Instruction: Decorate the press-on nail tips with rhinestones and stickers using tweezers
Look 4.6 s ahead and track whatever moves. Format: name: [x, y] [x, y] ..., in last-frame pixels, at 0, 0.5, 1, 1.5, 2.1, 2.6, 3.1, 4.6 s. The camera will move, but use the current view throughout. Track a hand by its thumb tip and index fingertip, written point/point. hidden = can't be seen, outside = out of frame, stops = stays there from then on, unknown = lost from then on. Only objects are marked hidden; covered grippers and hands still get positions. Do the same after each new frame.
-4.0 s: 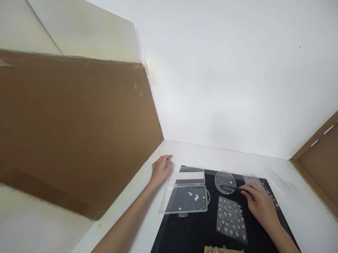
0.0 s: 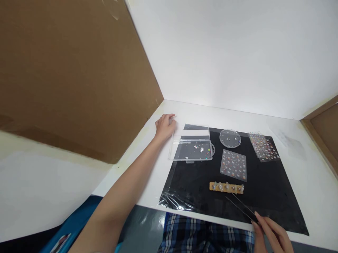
curved metal tweezers: hidden hidden [269, 202] [254, 136] [254, 136] [253, 137] [253, 136] [232, 148]
left hand: [172, 121]/[175, 115] [173, 121]/[175, 116] [173, 121]/[176, 115] [175, 118]/[176, 111] [167, 116]/[163, 110] [176, 118]/[173, 110] [178, 118]/[175, 109] unknown

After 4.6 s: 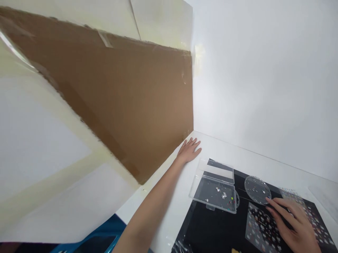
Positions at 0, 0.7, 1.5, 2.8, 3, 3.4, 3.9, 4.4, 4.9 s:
curved metal tweezers: [262, 204] [242, 186] [242, 186] [243, 189] [243, 185] [243, 189] [249, 216] [259, 224] [258, 224]
right hand: [272, 207]/[266, 197] [249, 185]/[239, 185] [254, 190]/[240, 185] [254, 193]/[236, 188] [252, 188]/[242, 183] [246, 190]/[239, 195] [251, 205]/[250, 225] [256, 211]/[251, 232] [257, 210]/[255, 232]

